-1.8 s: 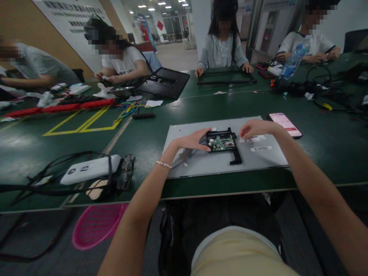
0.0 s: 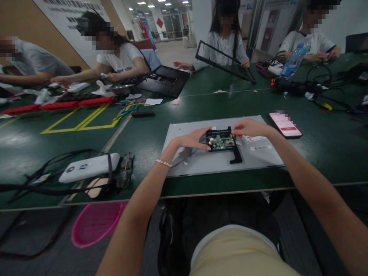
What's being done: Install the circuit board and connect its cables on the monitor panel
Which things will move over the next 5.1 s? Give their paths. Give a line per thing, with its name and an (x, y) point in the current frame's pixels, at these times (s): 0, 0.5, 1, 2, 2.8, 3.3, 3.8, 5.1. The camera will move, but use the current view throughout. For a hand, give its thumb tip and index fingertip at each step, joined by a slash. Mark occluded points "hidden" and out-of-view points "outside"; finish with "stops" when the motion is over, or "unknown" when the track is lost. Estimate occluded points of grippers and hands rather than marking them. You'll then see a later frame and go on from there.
white tape strip: hidden hidden (178, 147) (180, 141) (196, 146) stops
left hand: (210, 150)/(213, 127) (210, 150)/(213, 127) (203, 136)/(204, 126) (179, 136)/(178, 137) (193, 140)/(192, 139) (194, 145)/(193, 143) (192, 140)/(193, 137) (193, 147)/(191, 147)
right hand: (233, 134)/(234, 137) (222, 141)/(217, 128) (222, 142)/(215, 129) (223, 142)/(216, 128) (211, 158)/(200, 146) (209, 169)/(199, 158) stops

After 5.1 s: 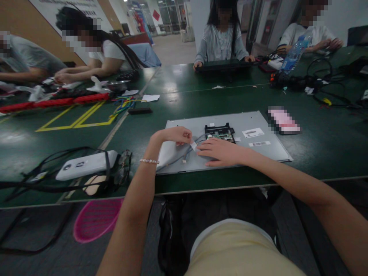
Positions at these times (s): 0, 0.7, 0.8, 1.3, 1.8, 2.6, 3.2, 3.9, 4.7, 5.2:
white tape strip: (193, 145) (194, 145) (194, 145) (193, 145) (193, 144) (195, 147) (194, 145) (192, 145) (188, 137) (185, 135)
left hand: (190, 144)/(188, 144) (191, 143)/(188, 144) (191, 143)/(188, 144) (191, 143)/(187, 143) (191, 143)/(187, 144) (192, 143)/(187, 144) (191, 144)/(188, 144) (192, 143)/(188, 142) (184, 130)/(185, 131) (179, 129)/(180, 129)
right hand: (206, 166)/(196, 156) (206, 166)/(197, 155) (206, 166)/(197, 155) (206, 165)/(197, 155) (206, 165)/(197, 155) (207, 160)/(199, 154) (213, 146)/(206, 139) (215, 143)/(210, 134) (219, 135)/(214, 128) (234, 131)/(230, 125)

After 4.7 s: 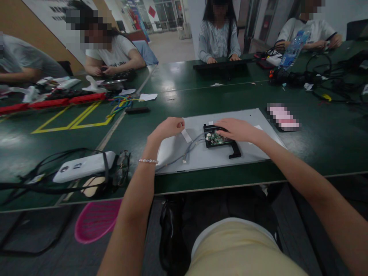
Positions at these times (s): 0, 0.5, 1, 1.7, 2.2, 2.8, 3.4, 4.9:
white tape strip: (186, 136) (183, 134) (180, 134) (179, 134) (179, 134) (179, 134) (179, 135) hidden
left hand: (182, 129)/(183, 130) (177, 128)/(178, 129) (178, 127)/(179, 127) (180, 126)/(180, 126) (180, 126)/(181, 126) (181, 126)/(181, 126) (181, 120)/(181, 119) (195, 129)/(196, 123)
right hand: (218, 134)/(213, 126) (233, 129)/(229, 123) (235, 135)/(230, 127) (236, 134)/(233, 133) (237, 138)/(233, 136) (237, 139)/(234, 137) (237, 137)/(236, 138) (246, 127)/(243, 128)

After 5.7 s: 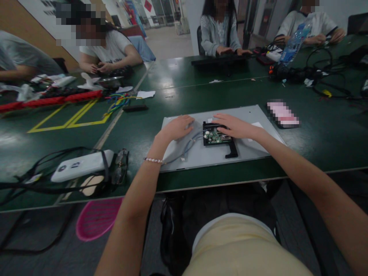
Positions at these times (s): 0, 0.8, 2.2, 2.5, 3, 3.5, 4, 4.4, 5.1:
left hand: (193, 127)/(195, 121) (193, 127)/(196, 121) (195, 127)/(199, 121) (196, 128)/(201, 121) (203, 127)/(206, 121) (204, 129)/(207, 121) (206, 131)/(208, 121) (208, 134)/(208, 119) (207, 134)/(209, 121)
right hand: (219, 130)/(210, 123) (217, 133)/(209, 127) (217, 133)/(209, 126) (217, 133)/(208, 126) (216, 131)/(210, 127) (218, 127)/(212, 126) (232, 115)/(226, 116) (234, 116)/(230, 115) (233, 120)/(231, 119)

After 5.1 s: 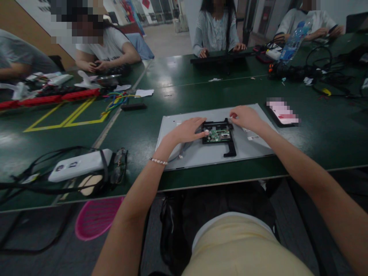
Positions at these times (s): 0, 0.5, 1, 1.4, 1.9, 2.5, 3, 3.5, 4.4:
right hand: (232, 118)/(231, 118) (233, 118)/(232, 119) (234, 119)/(232, 119) (234, 119)/(232, 119) (229, 114)/(226, 115) (220, 121)/(216, 123) (220, 121)/(217, 122) (220, 122)/(216, 123) (238, 125)/(233, 121)

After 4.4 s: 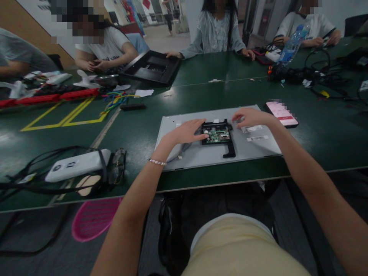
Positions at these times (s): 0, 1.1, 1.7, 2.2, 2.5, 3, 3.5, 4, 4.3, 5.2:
right hand: (237, 126)/(232, 122) (246, 130)/(244, 129) (246, 129)/(244, 128) (246, 127)/(244, 124) (247, 127)/(244, 125) (248, 128)/(244, 127) (247, 128)/(245, 126) (247, 129)/(245, 126) (247, 129)/(243, 126) (235, 129)/(232, 129)

